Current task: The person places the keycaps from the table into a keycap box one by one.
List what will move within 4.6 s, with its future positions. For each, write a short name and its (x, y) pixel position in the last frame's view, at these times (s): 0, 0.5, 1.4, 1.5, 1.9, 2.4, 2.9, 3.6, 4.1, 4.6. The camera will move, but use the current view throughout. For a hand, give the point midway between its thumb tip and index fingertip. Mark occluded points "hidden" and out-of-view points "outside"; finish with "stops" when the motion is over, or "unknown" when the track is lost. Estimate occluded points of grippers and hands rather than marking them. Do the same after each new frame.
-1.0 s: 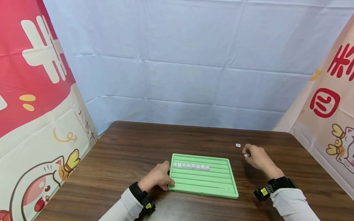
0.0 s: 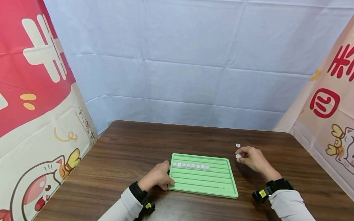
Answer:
white keycap: (238, 157) (238, 158) (236, 157) (236, 157) (235, 156) (230, 158) (224, 161) (217, 165) (214, 167) (212, 168)
right hand: (240, 157) (240, 158) (239, 156) (239, 156) (238, 157) (233, 159) (227, 161) (220, 166) (217, 168) (215, 169)

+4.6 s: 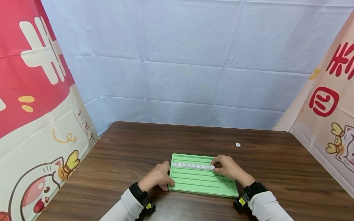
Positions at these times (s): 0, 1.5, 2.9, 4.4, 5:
right hand: (216, 168) (218, 163) (226, 154) (236, 148) (237, 149)

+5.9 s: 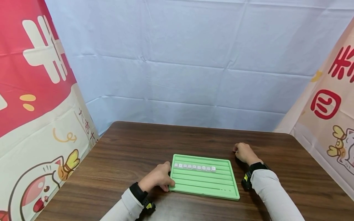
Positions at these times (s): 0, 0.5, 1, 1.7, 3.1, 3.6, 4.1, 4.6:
white keycap: hidden hidden hidden (235, 149) (230, 151) (229, 152) (227, 154) (223, 160)
right hand: (239, 153) (239, 152) (236, 148) (237, 150) (233, 152) (233, 153) (231, 155) (227, 161)

